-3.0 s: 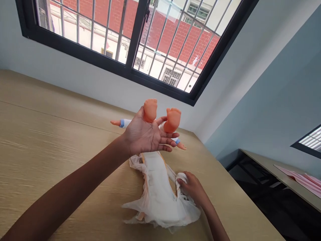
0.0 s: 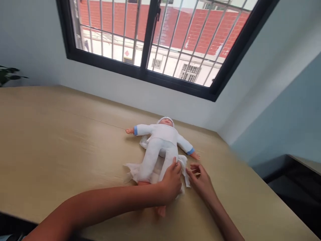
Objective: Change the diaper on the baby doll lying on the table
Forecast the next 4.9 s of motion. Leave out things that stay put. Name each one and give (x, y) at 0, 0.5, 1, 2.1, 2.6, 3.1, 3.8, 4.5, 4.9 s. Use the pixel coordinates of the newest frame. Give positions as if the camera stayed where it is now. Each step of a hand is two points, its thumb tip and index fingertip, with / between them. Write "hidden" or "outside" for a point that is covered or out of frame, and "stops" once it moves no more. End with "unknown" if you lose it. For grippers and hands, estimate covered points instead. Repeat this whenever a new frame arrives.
baby doll: hidden (157, 144) hidden (172, 143) (174, 144) stops
white diaper: (158, 169) (160, 170) (157, 169) (161, 173) (167, 160) (169, 139) (167, 140) (164, 142) (164, 141)
right hand: (187, 170)/(190, 167) (187, 155)/(189, 155) (172, 161)/(174, 160) (178, 174)/(170, 173) (176, 166)/(173, 163) (178, 140)/(176, 141) (180, 140)/(178, 140) (179, 144)/(178, 144) (193, 143)/(191, 144)

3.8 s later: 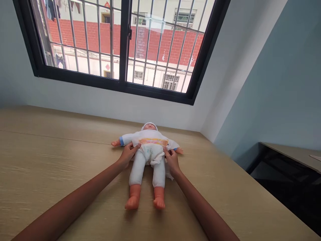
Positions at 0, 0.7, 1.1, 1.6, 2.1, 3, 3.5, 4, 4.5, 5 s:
white diaper: (151, 149) (149, 151) (149, 151) (155, 152) (159, 152) (146, 153) stops
left hand: (140, 143)/(141, 143) (134, 144)/(135, 145) (124, 124)/(127, 129) (137, 137)/(135, 157) (135, 158)/(133, 183) (147, 167)/(145, 193) (152, 170)/(150, 198) (149, 171)/(143, 201) (144, 181)/(123, 205) (146, 180)/(130, 201)
right hand: (164, 147)/(163, 147) (164, 151)/(164, 151) (177, 147)/(175, 148) (172, 152)/(170, 153) (171, 151)/(170, 153) unknown

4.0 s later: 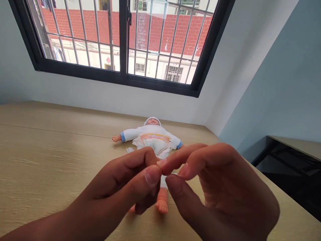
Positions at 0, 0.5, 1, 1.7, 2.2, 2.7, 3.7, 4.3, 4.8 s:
left hand: (157, 165)/(150, 199) (151, 177)/(127, 207) (154, 175)/(135, 201) (156, 170)/(139, 206) (153, 164)/(145, 173) (161, 170)/(153, 171) (156, 168)/(154, 178) (156, 167)/(150, 178) (147, 175)/(145, 184)
right hand: (167, 176)/(185, 189) (160, 188)/(179, 199) (159, 187)/(185, 208) (160, 189)/(186, 212) (151, 175)/(181, 176) (159, 170)/(186, 184) (173, 182)/(176, 194) (170, 171)/(174, 181) (156, 180)/(193, 178)

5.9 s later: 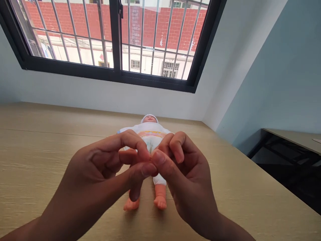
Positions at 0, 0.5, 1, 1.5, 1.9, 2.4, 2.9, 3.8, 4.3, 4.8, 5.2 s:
left hand: (153, 165)/(148, 168) (155, 168)/(144, 173) (158, 171)/(145, 171) (156, 169)/(146, 168) (155, 172)/(145, 177) (157, 171)/(147, 174) (161, 172)/(148, 172) (162, 177)/(142, 181) (165, 166)/(152, 170) (163, 173)/(146, 177) (163, 177)/(146, 182)
right hand: (154, 155)/(181, 166) (150, 157)/(174, 166) (146, 163)/(176, 167) (143, 165)/(176, 177) (142, 167)/(177, 180) (144, 167)/(176, 185) (149, 164)/(181, 183) (146, 165)/(178, 187) (146, 163)/(178, 185) (145, 164)/(177, 185) (148, 162)/(176, 185)

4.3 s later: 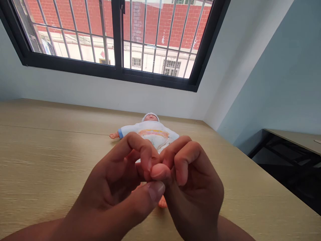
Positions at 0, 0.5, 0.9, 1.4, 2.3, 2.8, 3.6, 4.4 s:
left hand: (169, 167)/(155, 170) (167, 173)/(150, 178) (167, 178)/(150, 183) (163, 177)/(150, 181) (164, 176)/(148, 179) (168, 180)/(150, 182) (162, 175)/(144, 180) (168, 179)/(148, 185)
right hand: (149, 163)/(182, 186) (147, 164)/(181, 186) (151, 162)/(180, 186) (151, 165)/(181, 188) (151, 165)/(180, 190) (150, 165)/(180, 189) (152, 166)/(175, 191) (151, 171)/(174, 194)

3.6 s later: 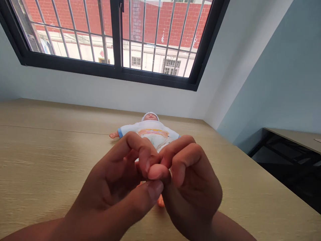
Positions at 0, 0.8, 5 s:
left hand: (162, 175)/(144, 179) (167, 179)/(148, 184) unknown
right hand: (152, 165)/(175, 190) (151, 171)/(174, 194) (187, 138)/(199, 136)

